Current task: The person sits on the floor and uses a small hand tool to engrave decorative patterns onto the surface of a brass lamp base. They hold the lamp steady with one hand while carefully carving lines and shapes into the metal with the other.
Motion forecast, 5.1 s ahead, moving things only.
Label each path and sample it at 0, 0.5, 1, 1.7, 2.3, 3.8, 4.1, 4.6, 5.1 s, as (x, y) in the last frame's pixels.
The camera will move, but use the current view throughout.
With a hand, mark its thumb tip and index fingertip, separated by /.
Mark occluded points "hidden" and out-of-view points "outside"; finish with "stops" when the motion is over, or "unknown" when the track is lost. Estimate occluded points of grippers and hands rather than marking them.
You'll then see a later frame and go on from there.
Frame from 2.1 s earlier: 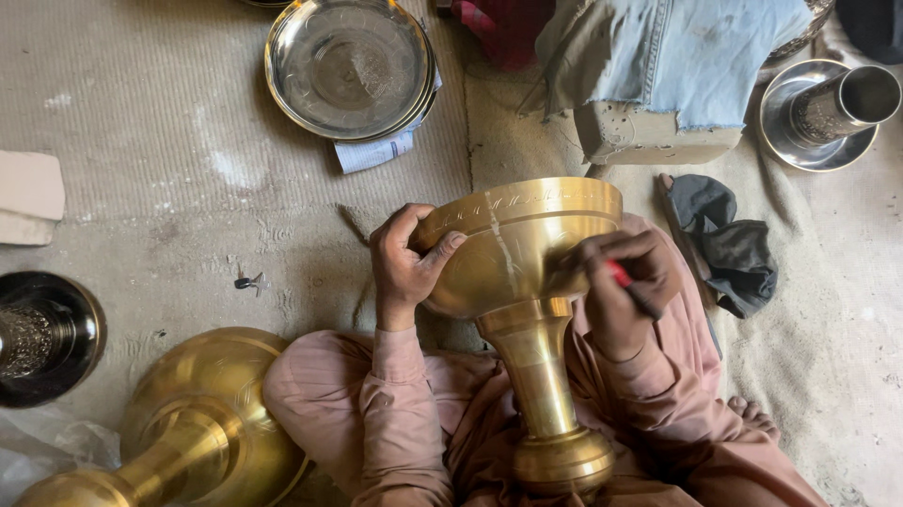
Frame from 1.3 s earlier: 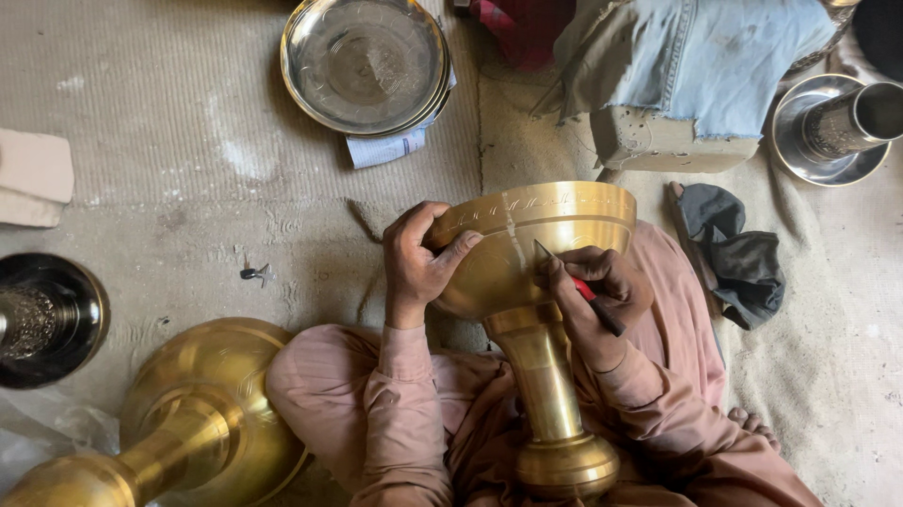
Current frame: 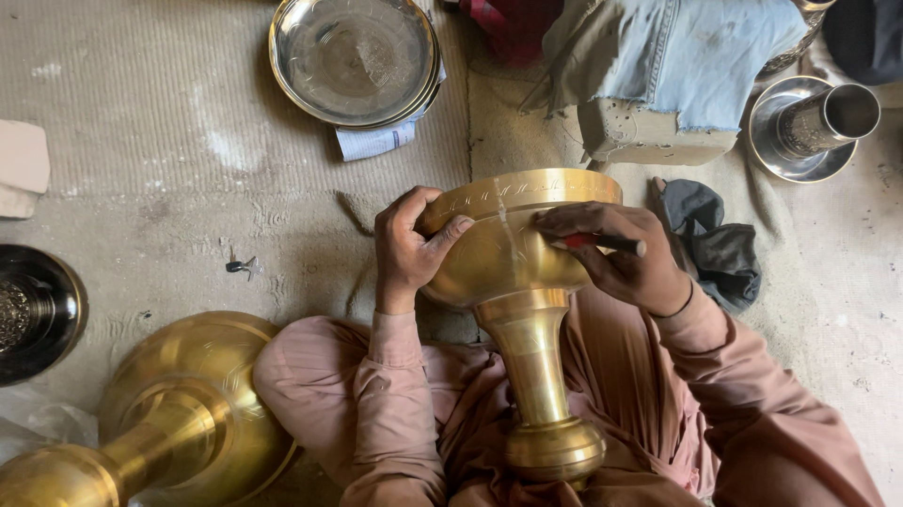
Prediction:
red and black engraving tool: (587, 241) (576, 224) (595, 227) (587, 236) (580, 223) (601, 265) (575, 275) (568, 277) (558, 290)
right hand: (564, 241)/(559, 230) (559, 235)/(555, 220) (579, 240)/(569, 226) (564, 241)/(563, 230) (562, 235)/(556, 221) (571, 259)/(577, 248) (550, 257)/(558, 261) (543, 255)/(553, 267) (533, 278)/(550, 283)

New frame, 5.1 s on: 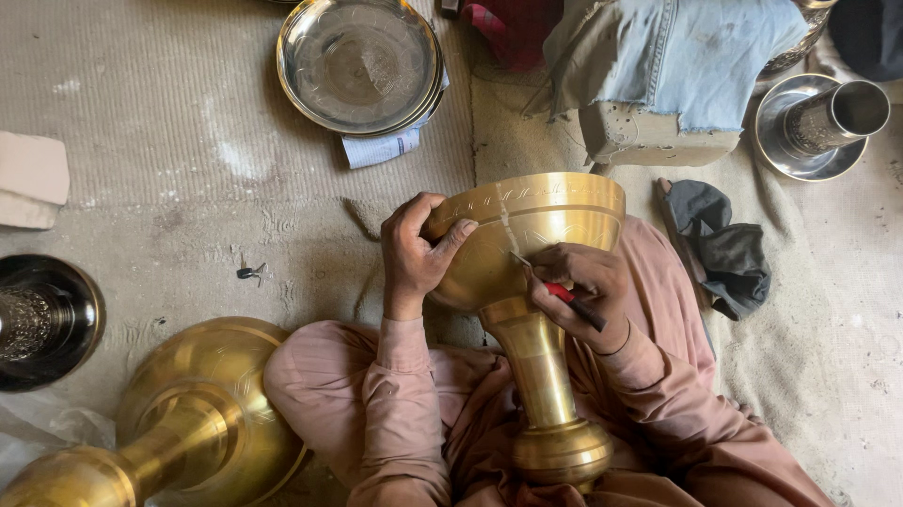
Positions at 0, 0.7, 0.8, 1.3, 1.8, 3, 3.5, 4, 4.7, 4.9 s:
red and black engraving tool: (559, 292) (605, 259) (599, 253) (597, 237) (603, 238) (595, 269) (586, 264) (573, 281) (588, 253) (580, 244)
left hand: (476, 222)/(453, 213) (471, 224)/(446, 211) (472, 224)/(447, 212) (472, 224)/(450, 209) (475, 225)/(452, 212) (477, 227)/(458, 207) (474, 223)/(453, 204) (474, 227)/(452, 207) (459, 226)/(443, 204) (458, 224)/(440, 202)
right hand: (534, 280)/(551, 285) (571, 254)/(569, 246) (564, 251)/(560, 243) (567, 247)/(570, 237) (583, 251)/(580, 243) (566, 250)/(581, 256) (561, 242)/(578, 258) (548, 269)/(576, 279) (561, 251)/(557, 240) (562, 247)/(550, 232)

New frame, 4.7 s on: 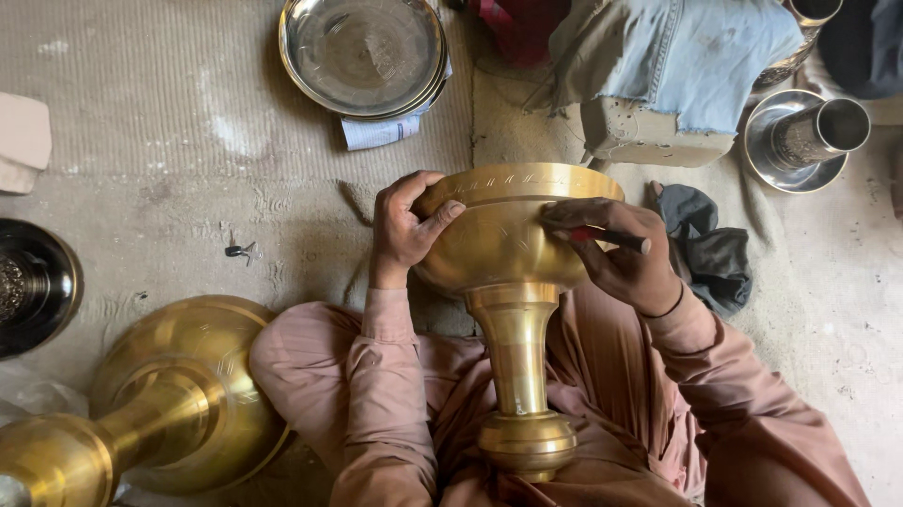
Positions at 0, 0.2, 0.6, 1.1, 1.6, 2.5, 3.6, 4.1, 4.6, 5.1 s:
brass lamp base: (514, 275) (511, 274) (514, 272) (518, 271) (515, 272) (516, 273) (517, 271) (516, 272) (515, 275) (535, 272)
red and black engraving tool: (593, 234) (584, 226) (589, 219) (609, 234) (592, 226) (600, 229) (574, 265) (562, 276) (516, 378) (583, 303)
left hand: (464, 204)/(448, 183) (463, 203)/(445, 181) (466, 202)/(450, 178) (466, 203)/(452, 182) (464, 201)/(451, 182) (467, 204)/(452, 184) (468, 202)/(449, 179) (469, 201)/(448, 177) (409, 229)/(405, 211) (484, 203)/(459, 191)
right hand: (565, 231)/(563, 220) (565, 229)/(556, 212) (564, 227)/(563, 210) (581, 238)/(580, 230) (559, 230)/(563, 221) (573, 237)/(576, 227) (553, 237)/(567, 255) (535, 253)/(561, 271) (504, 386)/(505, 378) (561, 297)/(569, 293)

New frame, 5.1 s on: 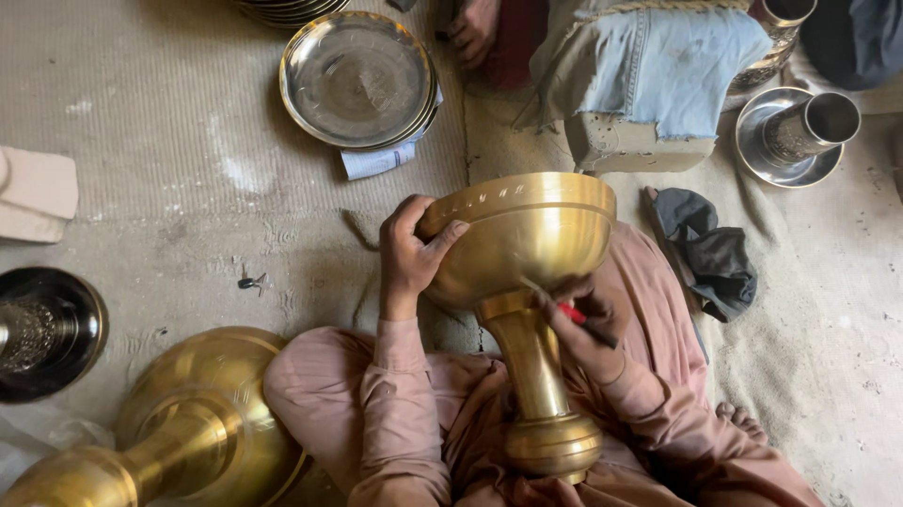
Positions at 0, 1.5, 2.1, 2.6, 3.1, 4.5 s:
brass lamp base: (522, 283) (512, 284) (501, 280) (505, 276) stops
red and black engraving tool: (569, 310) (565, 268) (552, 231) (561, 218) (586, 232) (576, 231)
right hand: (548, 305)/(554, 301) (539, 254)/(547, 255) (531, 235)/(528, 220) (540, 231)/(541, 218) (564, 240)/(561, 230) (557, 243)/(554, 230)

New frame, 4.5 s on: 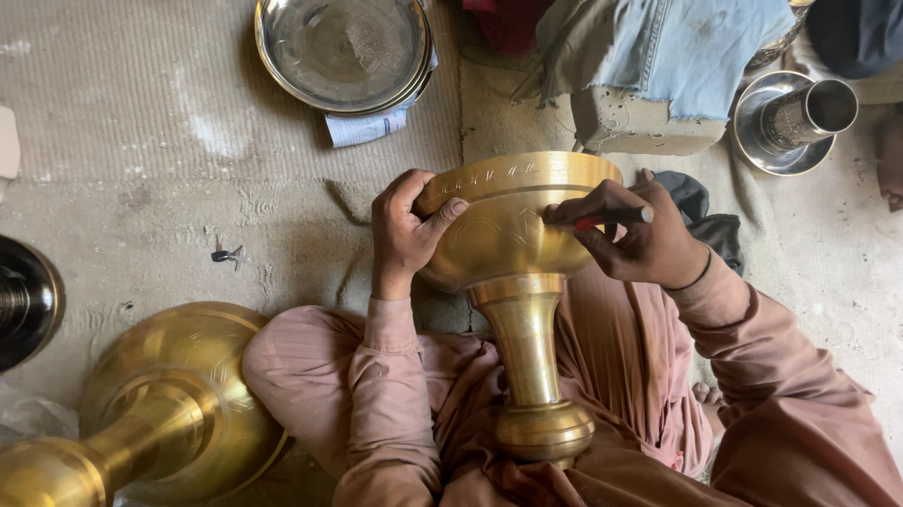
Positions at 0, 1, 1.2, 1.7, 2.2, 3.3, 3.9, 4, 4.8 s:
red and black engraving tool: (595, 220) (562, 259) (559, 261) (547, 276) (546, 364) (564, 245) (543, 266) (541, 269) (553, 216)
left hand: (466, 202)/(446, 189) (462, 202)/(442, 187) (465, 201)/(443, 188) (465, 201)/(444, 189) (402, 237)/(388, 211) (467, 203)/(438, 197) (466, 203)/(436, 200) (466, 203)/(436, 201) (453, 209)/(428, 202)
right hand: (573, 232)/(573, 217) (542, 234)/(553, 247) (539, 240)/(547, 252) (523, 258)/(540, 265) (521, 361)/(529, 353) (542, 226)/(551, 234) (521, 253)/(535, 254) (517, 261)/(530, 262) (536, 219)/(526, 205)

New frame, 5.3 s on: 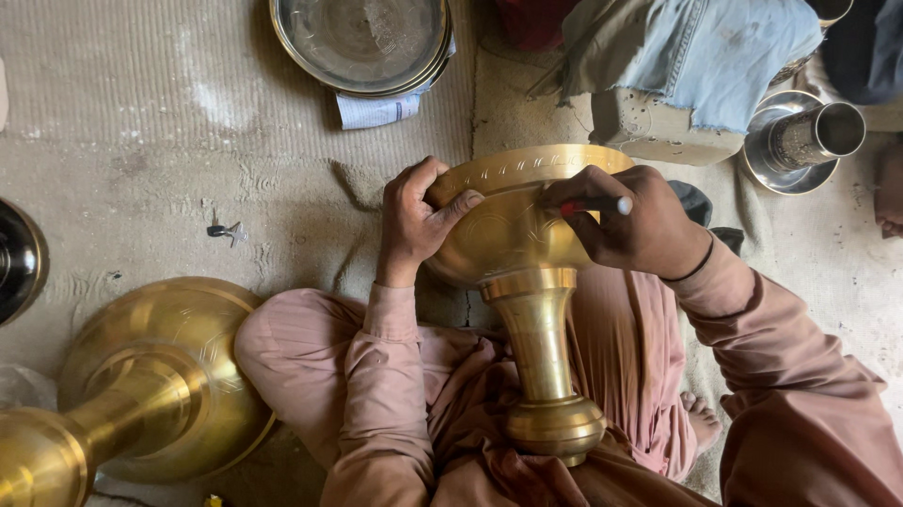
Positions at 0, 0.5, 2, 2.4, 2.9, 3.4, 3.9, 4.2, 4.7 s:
red and black engraving tool: (581, 207) (602, 209) (592, 209) (611, 218) (585, 262) (577, 254) (566, 265) (558, 274) (578, 379)
left hand: (480, 199)/(453, 188) (482, 193)/(448, 190) (481, 197)/(449, 191) (482, 197)/(453, 193) (483, 195)/(448, 192) (482, 196)/(449, 195) (486, 195)/(448, 193) (486, 195)/(447, 196) (408, 223)/(407, 219)
right hand: (567, 213)/(558, 182) (586, 217)/(581, 201) (569, 217)/(581, 165) (594, 228)/(586, 213) (561, 247)/(573, 249) (557, 228)/(567, 243) (540, 245)/(561, 260) (535, 260)/(559, 264) (551, 374)/(564, 375)

